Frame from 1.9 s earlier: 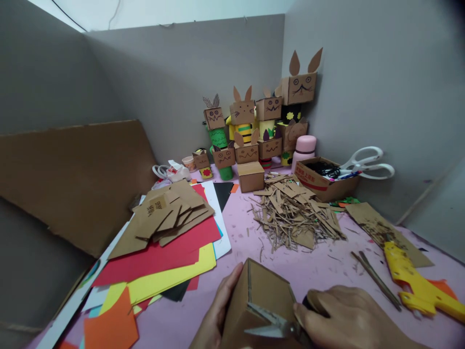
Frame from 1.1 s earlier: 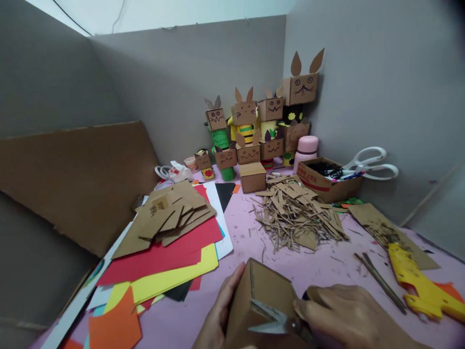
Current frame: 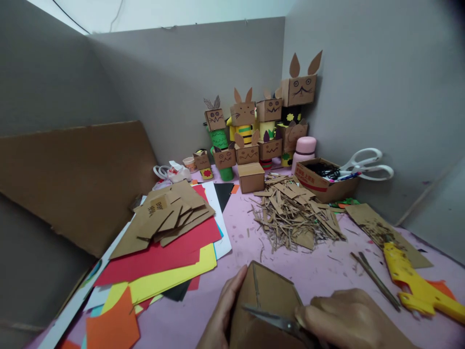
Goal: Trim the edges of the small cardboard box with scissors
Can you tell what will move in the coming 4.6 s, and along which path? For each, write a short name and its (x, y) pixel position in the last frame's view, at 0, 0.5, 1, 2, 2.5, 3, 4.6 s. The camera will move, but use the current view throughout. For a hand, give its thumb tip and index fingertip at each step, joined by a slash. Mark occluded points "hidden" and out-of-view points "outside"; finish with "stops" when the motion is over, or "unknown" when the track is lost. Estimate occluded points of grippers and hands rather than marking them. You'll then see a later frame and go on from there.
small cardboard box: (263, 310) (253, 299) (257, 302) (261, 306) (265, 308) (256, 301) (229, 321)
black-handled scissors: (294, 328) (291, 314) (297, 321) (294, 325) (291, 331) (296, 280) (283, 317)
left hand: outside/(245, 269) (245, 333)/(235, 259) (249, 339)/(238, 261) outside/(241, 266) (262, 345)/(245, 268) (236, 341)/(228, 256) (223, 316)/(223, 263)
right hand: (299, 343)/(307, 337) (298, 327)/(306, 324) (298, 338)/(314, 334) (306, 332)/(301, 324) (301, 336)/(310, 339) (298, 344)/(272, 260) outside/(279, 329)

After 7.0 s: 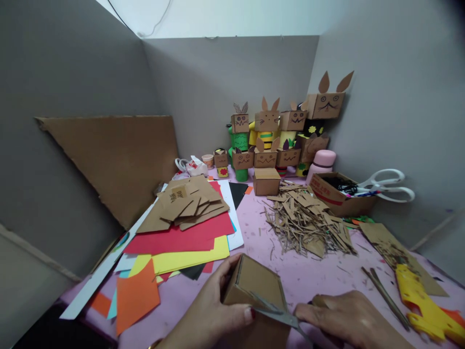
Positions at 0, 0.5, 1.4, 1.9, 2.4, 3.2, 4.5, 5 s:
small cardboard box: (256, 301) (258, 301) (255, 296) (231, 257) (212, 244) (248, 272) (282, 257) (275, 267)
black-handled scissors: (295, 322) (294, 322) (298, 278) (293, 267) (301, 279) (289, 274) (326, 268) (322, 276)
left hand: (257, 313)/(253, 257) (259, 319)/(252, 258) (255, 311)/(246, 251) (207, 244)/(228, 242) (200, 244)/(219, 233) (225, 255)/(249, 257) (267, 310)/(248, 250) (270, 307)/(242, 241)
right hand: outside/(287, 325) outside/(287, 323) (313, 295)/(293, 272) (292, 289)/(283, 264) (291, 290)/(286, 260) (277, 291)/(276, 251) (312, 271)/(288, 235) (305, 266)/(281, 244)

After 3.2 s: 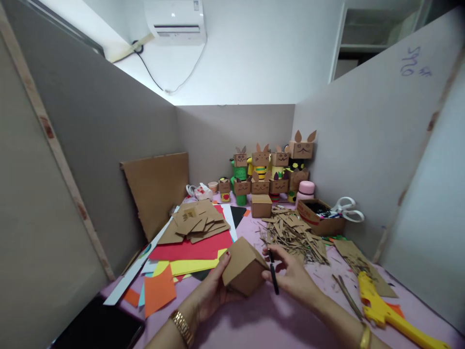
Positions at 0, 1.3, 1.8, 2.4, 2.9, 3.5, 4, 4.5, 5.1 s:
small cardboard box: (245, 267) (268, 254) (262, 261) (253, 267) (258, 272) (259, 270) (249, 261) stops
black-handled scissors: (272, 266) (294, 260) (290, 264) (292, 258) (287, 268) (293, 267) (284, 262) (283, 273) (281, 278)
left hand: (229, 253)/(246, 260) (256, 287)/(245, 248) (259, 288)/(241, 244) (248, 259)/(239, 243) (259, 273)/(246, 247) (264, 279)/(246, 246) (248, 261)/(237, 240) stops
right hand: (263, 275)/(264, 252) (284, 260)/(273, 242) (279, 256)/(268, 247) (276, 262)/(280, 251) (276, 289)/(271, 263) (282, 290)/(277, 269) (284, 285)/(276, 260) (290, 297)/(276, 274) (289, 306)/(272, 276)

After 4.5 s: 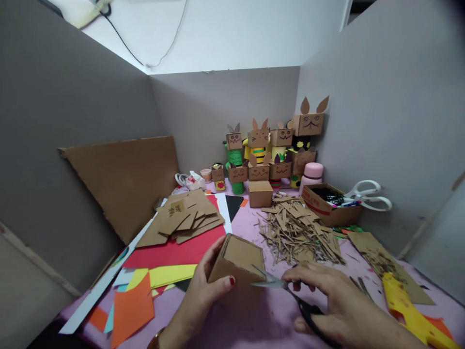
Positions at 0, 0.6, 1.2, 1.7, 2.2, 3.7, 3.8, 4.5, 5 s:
small cardboard box: (237, 273) (240, 275) (240, 275) (243, 276) (244, 277) (238, 279) (238, 279) (248, 279) (251, 280)
black-handled scissors: (288, 288) (286, 296) (288, 296) (289, 296) (290, 293) (283, 286) (283, 286) (285, 280) (283, 280)
left hand: (233, 274)/(226, 240) (236, 279)/(228, 241) (234, 281)/(228, 240) (240, 283)/(230, 242) (241, 284)/(231, 241) (234, 268)/(235, 249) (233, 268)/(236, 250) (228, 261)/(252, 266) (226, 264)/(269, 285)
right hand: (300, 325)/(280, 289) (297, 337)/(274, 293) (294, 340)/(277, 297) (298, 326)/(278, 291) (294, 323)/(279, 292) (310, 323)/(279, 281) (311, 322)/(279, 282) (288, 308)/(273, 271) (291, 312)/(277, 270)

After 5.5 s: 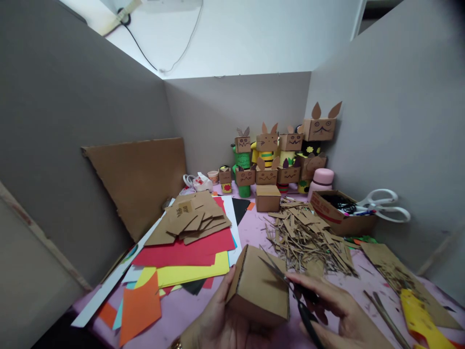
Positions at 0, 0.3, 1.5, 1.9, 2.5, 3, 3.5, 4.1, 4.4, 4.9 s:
small cardboard box: (258, 285) (253, 276) (255, 274) (253, 284) (254, 291) (254, 291) (258, 295) (264, 301) stops
black-handled scissors: (292, 285) (291, 281) (295, 284) (301, 290) (301, 301) (302, 303) (298, 306) (294, 310) (294, 308) (291, 310)
left hand: (236, 264)/(275, 288) (235, 269)/(249, 262) (257, 290)/(254, 255) (251, 287)/(246, 251) (249, 292)/(250, 261) (249, 297)/(251, 261) (252, 301)/(253, 260) (259, 314)/(258, 262) (259, 314)/(257, 262) (265, 326)/(258, 262)
right hand: (302, 324)/(285, 277) (298, 311)/(286, 274) (301, 309)/(288, 287) (324, 320)/(297, 289) (319, 333)/(299, 309) (322, 337)/(302, 325) (316, 338)/(299, 323) (319, 346)/(295, 326) (315, 336)/(294, 322) (311, 348)/(290, 324)

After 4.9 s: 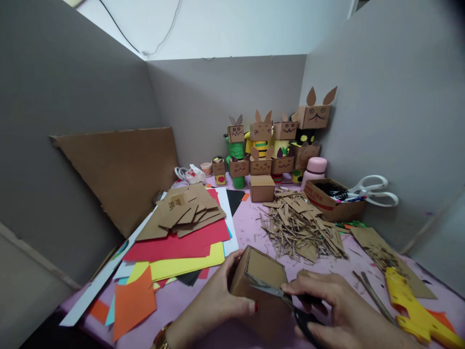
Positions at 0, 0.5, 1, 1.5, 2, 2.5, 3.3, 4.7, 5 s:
black-handled scissors: (285, 296) (285, 298) (285, 298) (296, 294) (292, 296) (293, 296) (292, 299) (289, 298) (289, 296)
left hand: (260, 313)/(252, 252) (262, 320)/(254, 254) (262, 324)/(254, 255) (257, 311)/(250, 250) (256, 306)/(249, 250) (256, 308)/(252, 253) (260, 317)/(253, 252) stops
right hand: (304, 329)/(284, 308) (305, 326)/(282, 308) (301, 325)/(285, 316) (318, 320)/(297, 305) (310, 323)/(292, 310) (316, 318)/(294, 311) (307, 321)/(293, 316) (316, 325)/(287, 311) (311, 319)/(289, 309)

